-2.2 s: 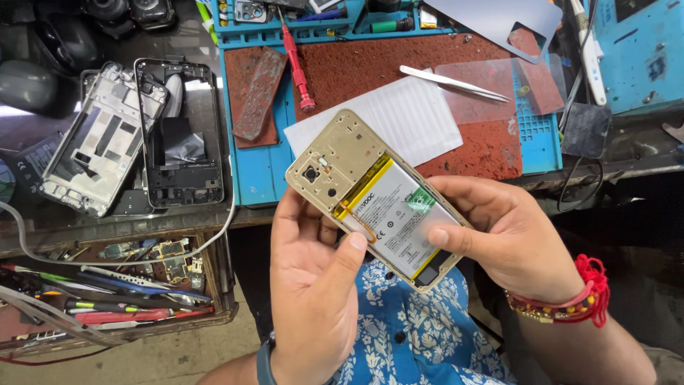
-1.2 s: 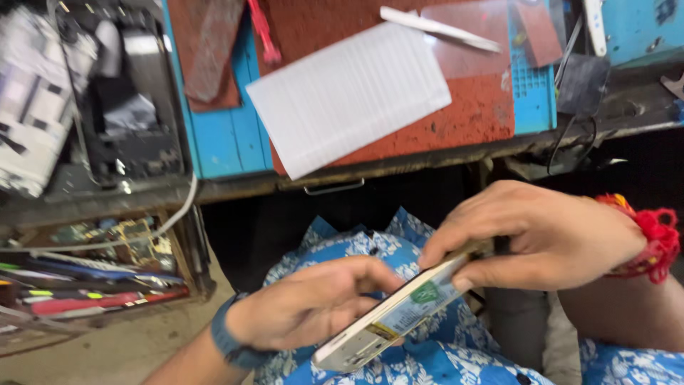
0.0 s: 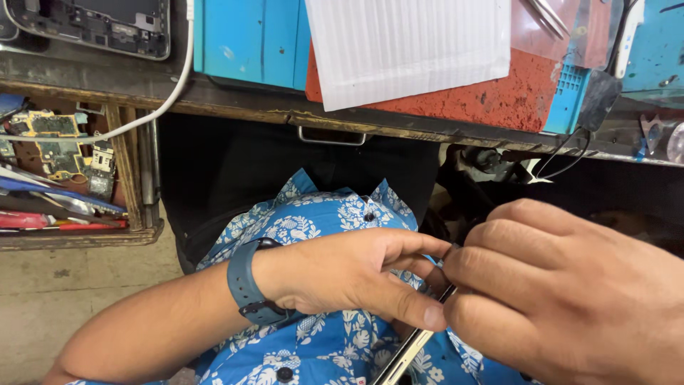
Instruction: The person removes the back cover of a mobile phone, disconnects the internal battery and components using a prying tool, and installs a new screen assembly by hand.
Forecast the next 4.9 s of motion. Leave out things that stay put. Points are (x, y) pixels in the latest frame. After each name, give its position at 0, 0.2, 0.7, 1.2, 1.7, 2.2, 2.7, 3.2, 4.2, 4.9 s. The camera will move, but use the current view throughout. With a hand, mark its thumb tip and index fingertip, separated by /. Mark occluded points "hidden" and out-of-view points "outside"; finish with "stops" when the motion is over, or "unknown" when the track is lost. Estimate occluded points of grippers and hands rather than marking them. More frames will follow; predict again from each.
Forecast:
gold smartphone with black screen and exposed battery: (422, 334) (418, 343) (420, 340) (426, 347) (429, 350) (477, 299) (470, 295) (463, 293) (466, 286) (463, 284)
left hand: (443, 317)/(466, 268) (439, 325)/(466, 270) (432, 317)/(468, 278) (437, 337)/(469, 271) (442, 341)/(469, 268) (455, 363)/(482, 298) (478, 363)/(484, 271) (477, 364)/(492, 276) (461, 358)/(481, 265) (462, 357)/(487, 273)
right hand: (490, 342)/(479, 309) (469, 345)/(463, 313) (486, 355)/(445, 302) (486, 350)/(444, 306) (493, 361)/(439, 307) (578, 319)/(526, 259) (548, 353)/(512, 291) (531, 350)/(489, 306) (531, 365)/(480, 327) (539, 348)/(487, 322)

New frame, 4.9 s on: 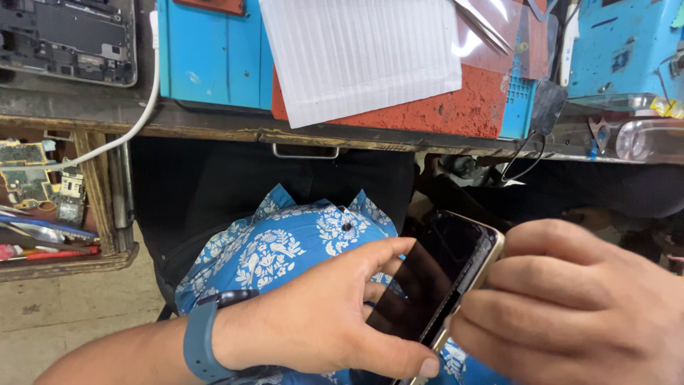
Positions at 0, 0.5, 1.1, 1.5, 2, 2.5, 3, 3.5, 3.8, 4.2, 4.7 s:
gold smartphone with black screen and exposed battery: (430, 297) (422, 303) (429, 307) (438, 317) (452, 310) (466, 317) (438, 300) (419, 277) (430, 262) (439, 272) (435, 278)
left hand: (429, 371)/(453, 283) (433, 374)/(449, 298) outside/(446, 331) outside/(457, 326) (431, 372)/(429, 260) (412, 371)/(435, 268) (408, 340)/(450, 267) (404, 299)/(399, 267) (430, 262)/(436, 232) (419, 244)/(437, 241) (423, 241)/(460, 267)
right hand: (503, 353)/(453, 333) (495, 368)/(460, 330) (478, 358)/(469, 321) (542, 370)/(508, 316) (541, 294)/(552, 265) (541, 302)/(537, 270) (484, 268)/(457, 237) (468, 241)/(428, 215) (526, 193)/(452, 173) (515, 272)/(547, 200) (513, 258)/(531, 219)

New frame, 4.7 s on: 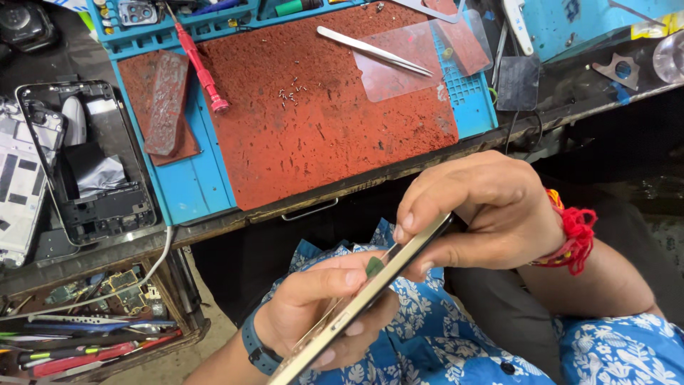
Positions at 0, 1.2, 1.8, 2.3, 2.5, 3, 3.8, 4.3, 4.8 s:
gold smartphone with black screen and exposed battery: (361, 299) (385, 333) (303, 222) (355, 268) (369, 268) (361, 226) (352, 224) (359, 228) (378, 261)
left hand: (355, 268)/(409, 279) (386, 378)/(425, 265) (282, 249)/(270, 176) (325, 191)/(397, 185) (376, 219)/(412, 198) (342, 203)/(396, 176) (315, 212)/(381, 184) (345, 219)/(394, 185) (382, 267)/(396, 201)
right hand: (423, 264)/(414, 228) (417, 327)/(393, 312) (374, 247)/(359, 207) (423, 230)/(396, 221) (420, 232)/(385, 220) (396, 297)/(362, 282) (379, 221)/(357, 198) (393, 220)/(368, 197) (405, 214)/(370, 149)

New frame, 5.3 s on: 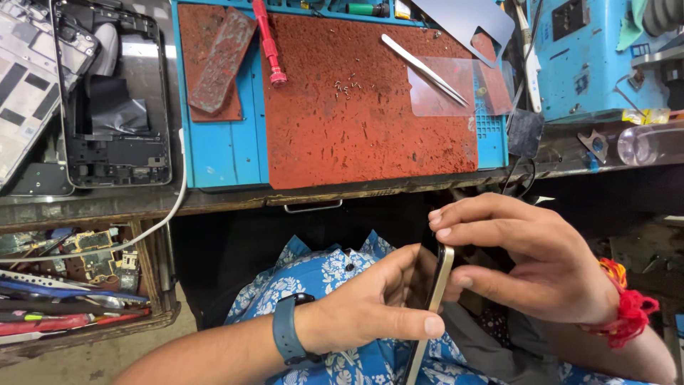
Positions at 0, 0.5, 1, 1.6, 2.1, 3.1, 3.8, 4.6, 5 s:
gold smartphone with black screen and exposed battery: (427, 312) (435, 311) (446, 307) (444, 312) (456, 319) (448, 310) (425, 287) (446, 319) (448, 317)
left hand: (442, 322)/(447, 279) (447, 323)/(462, 273) (458, 346)/(470, 297) (459, 344)/(462, 264) outside/(458, 263) (445, 380)/(434, 253) (433, 343)/(435, 230) (432, 380)/(450, 262) (436, 384)/(450, 266)
right hand: (460, 279)/(447, 236) (479, 285)/(465, 253) (489, 275)/(484, 236) (486, 268)/(483, 233) (512, 377)/(484, 260) (531, 286)/(467, 231) (473, 292)/(446, 239) (483, 306)/(487, 272) (486, 304)/(490, 271)

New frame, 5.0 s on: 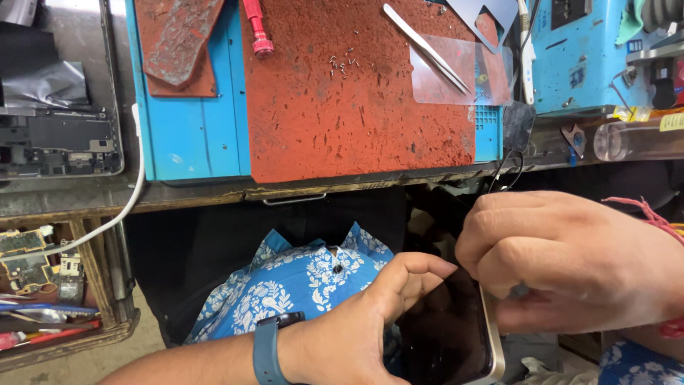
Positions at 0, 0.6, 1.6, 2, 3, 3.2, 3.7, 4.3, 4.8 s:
gold smartphone with black screen and exposed battery: (451, 329) (447, 331) (368, 193) (346, 157) (356, 153) (355, 154) (359, 151) (352, 142) (350, 144)
left hand: outside/(449, 270) outside/(456, 269) (378, 199)/(334, 119) (354, 164)/(301, 97) (379, 174)/(298, 104) (380, 174)/(296, 103) (386, 175)/(301, 104) (370, 159)/(299, 98) (374, 166)/(296, 103)
right hand: (491, 314)/(503, 285) (484, 309)/(506, 296) (425, 254)/(441, 223) (403, 210)/(410, 185) (418, 195)/(429, 182) (417, 191)/(432, 182) (413, 184)/(429, 168) (418, 196)/(429, 168) (421, 194)/(434, 183)

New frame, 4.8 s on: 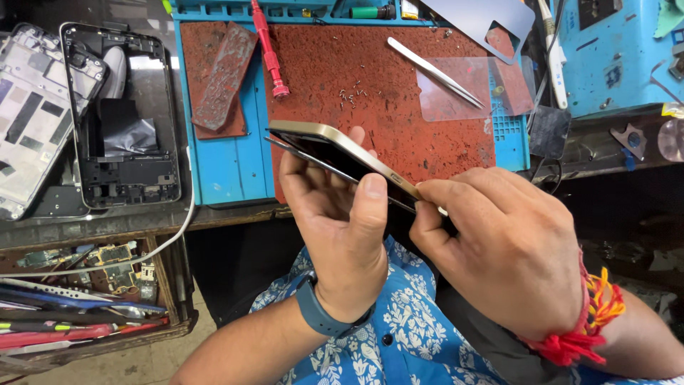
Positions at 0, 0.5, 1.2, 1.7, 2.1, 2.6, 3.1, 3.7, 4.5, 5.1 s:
gold smartphone with black screen and exposed battery: (355, 166) (352, 172) (352, 184) (347, 174) (350, 175) (349, 178) (347, 176) (343, 179) (350, 194) (384, 188)
left hand: (375, 184)/(313, 135) (344, 175)/(296, 127) (351, 195)/(293, 128) (317, 167)/(287, 118) (324, 163)/(290, 115) (337, 182)/(286, 122) (349, 187)/(287, 129) (369, 198)/(285, 137) (353, 270)/(294, 123) (397, 227)/(315, 142)
right hand: (423, 206)/(431, 196) (429, 222)/(432, 190) (443, 224)/(446, 206) (461, 224)/(459, 198) (455, 226)/(460, 202) (460, 209)/(464, 193) (444, 214)/(448, 188) (440, 207)/(448, 193) (424, 254)/(444, 224) (424, 242)/(450, 211)

